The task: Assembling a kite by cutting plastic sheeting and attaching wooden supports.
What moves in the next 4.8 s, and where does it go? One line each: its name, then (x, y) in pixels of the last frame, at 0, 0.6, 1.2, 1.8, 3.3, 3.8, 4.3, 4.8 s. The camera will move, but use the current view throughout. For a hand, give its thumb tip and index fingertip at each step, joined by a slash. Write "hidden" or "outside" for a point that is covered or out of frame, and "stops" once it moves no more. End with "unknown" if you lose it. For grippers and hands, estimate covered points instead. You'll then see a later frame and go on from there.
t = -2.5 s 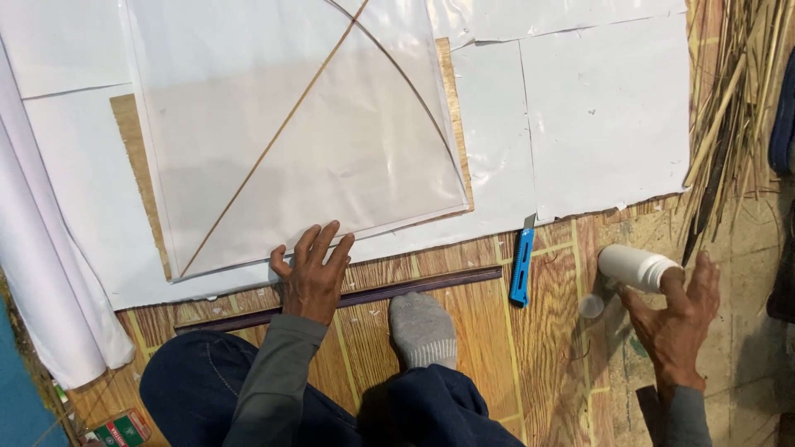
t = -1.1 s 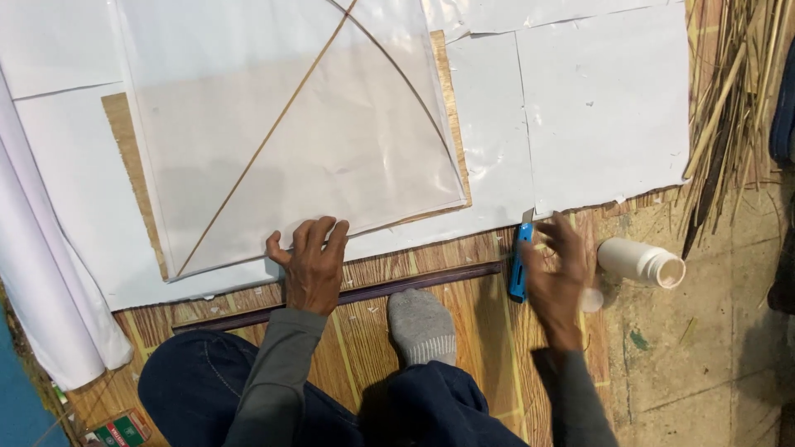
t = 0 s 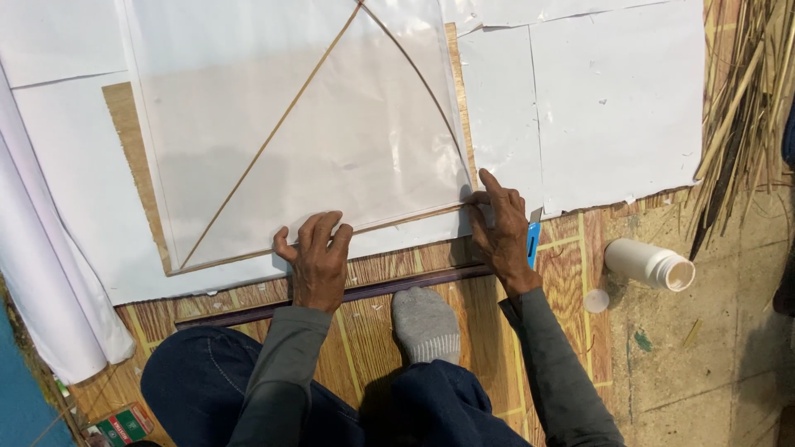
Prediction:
left hand: (339, 234)/(347, 230) (353, 238)/(356, 225) (353, 238)/(358, 225) (351, 238)/(358, 225) (349, 240)/(358, 226) (350, 239)/(359, 226) (352, 248)/(358, 230) (337, 234)/(336, 216)
right hand: (471, 206)/(481, 171) (467, 224)/(468, 202) (480, 224)/(469, 210) (458, 224)/(449, 205) (429, 233)/(432, 209) (440, 232)/(442, 208) (642, 276)/(679, 286) (623, 279)/(668, 285)

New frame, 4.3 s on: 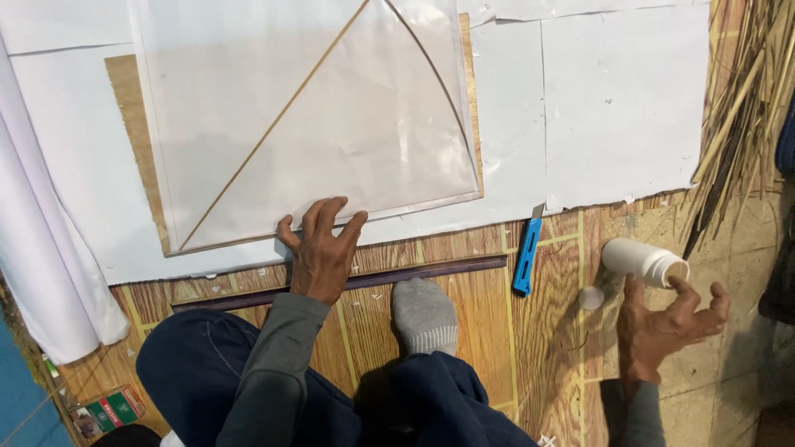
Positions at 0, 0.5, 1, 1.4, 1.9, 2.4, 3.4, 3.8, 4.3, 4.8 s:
left hand: (355, 236)/(362, 218) (340, 222)/(341, 203) (295, 225)/(288, 198) (299, 219)/(294, 197) (295, 216)/(291, 199) (296, 218)/(291, 199) (295, 216)/(292, 198) (294, 217)/(289, 199) (294, 217)/(290, 199) (295, 230)/(291, 205)
right hand: (637, 274)/(672, 284) (618, 278)/(660, 285) (600, 264)/(628, 261) (375, 252)/(372, 217) (398, 237)/(401, 204) (323, 260)/(320, 228) (366, 243)/(370, 213) (336, 251)/(332, 222) (440, 227)/(445, 199) (614, 248)/(635, 250)

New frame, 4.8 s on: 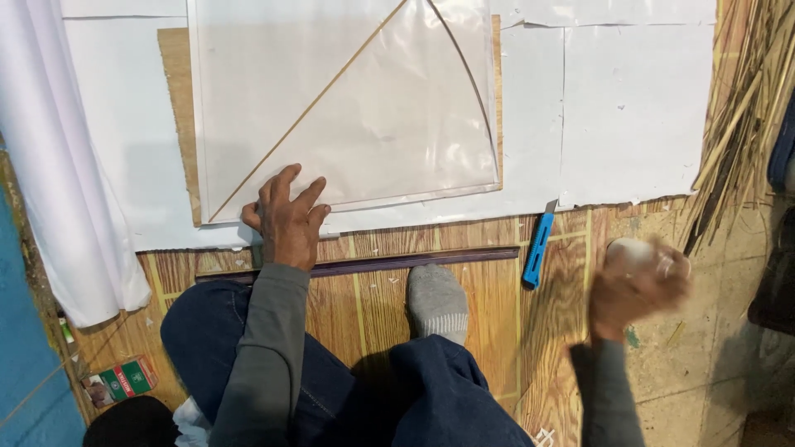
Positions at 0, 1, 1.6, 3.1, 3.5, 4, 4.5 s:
left hand: (328, 211)/(326, 185) (328, 209)/(327, 185) (331, 198)/(328, 178) (326, 193)/(323, 176) (329, 196)/(327, 178) (313, 194)/(328, 177) (303, 209)/(328, 179)
right hand: (635, 238)/(656, 239) (627, 277)/(674, 264) (428, 226)/(436, 195) (353, 232)/(352, 198) (477, 213)/(490, 185) (350, 235)/(346, 205) (320, 244)/(320, 210)

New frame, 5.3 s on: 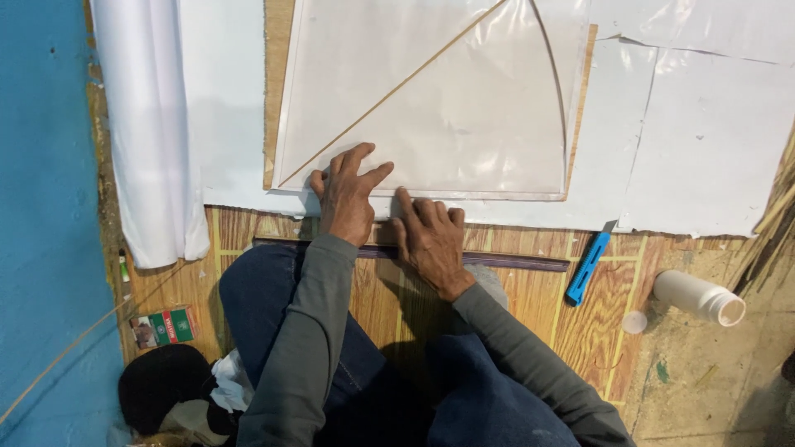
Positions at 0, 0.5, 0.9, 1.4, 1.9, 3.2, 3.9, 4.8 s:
translucent plastic kite with bamboo frame: (430, 60) (430, 60) (430, 60) (430, 60) (437, 56) (475, 48) stops
left hand: (361, 187)/(391, 166) (359, 194)/(389, 171) (359, 191)/(386, 171) (301, 192)/(284, 145) (289, 188)/(277, 164) (343, 193)/(342, 185) (349, 192)/(352, 184) (350, 194)/(354, 185)
right hand: (394, 220)/(397, 187) (626, 247)/(657, 240) (676, 310)/(713, 323) (673, 307)/(729, 309) (600, 278)/(631, 259) (528, 224)/(547, 202) (421, 217)/(416, 192) (407, 217)/(404, 190)

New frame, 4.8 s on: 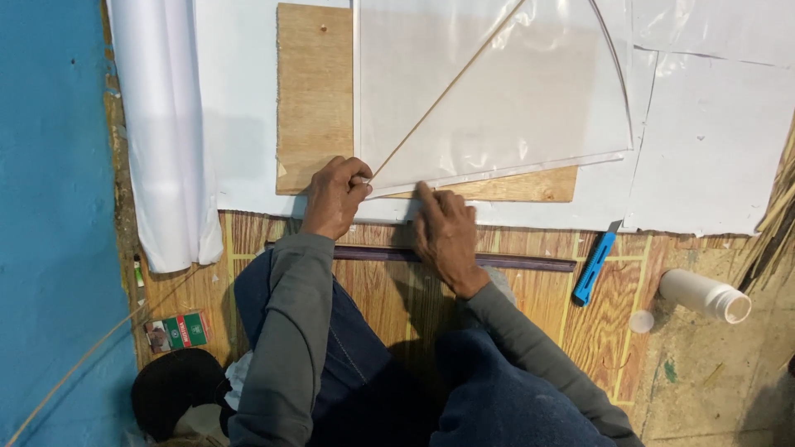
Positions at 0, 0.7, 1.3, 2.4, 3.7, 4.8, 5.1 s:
left hand: (366, 189)/(369, 180) (363, 188)/(366, 180) (360, 189)/(365, 182) (358, 188)/(366, 180) (356, 186)/(364, 178) (358, 180)/(358, 170) (360, 178)/(359, 167)
right hand: (421, 210)/(417, 184) (609, 224)/(629, 216) (679, 300)/(726, 302) (460, 204)/(452, 180) (407, 212)/(389, 188) (363, 223)/(357, 197) (364, 224)/(358, 202)

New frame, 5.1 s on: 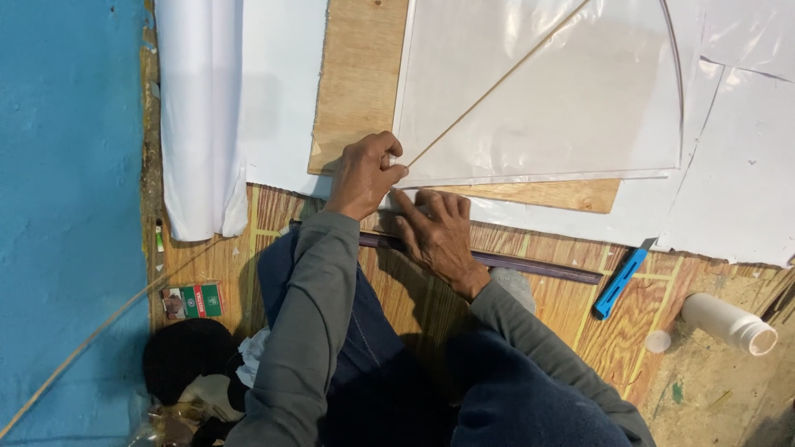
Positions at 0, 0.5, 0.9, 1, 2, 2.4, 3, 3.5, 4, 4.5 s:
left hand: (399, 170)/(399, 158) (383, 161)/(385, 151) (383, 170)/(379, 144) (384, 171)/(379, 143) (384, 167)/(380, 139) stops
right hand: (399, 218)/(396, 194) (701, 281)/(715, 278) (740, 343)/(776, 365) (736, 346)/(774, 358) (580, 255)/(603, 234) (405, 206)/(381, 182) (414, 199)/(391, 179) (439, 194)/(420, 180) (455, 195)/(436, 186) (418, 202)/(414, 178)

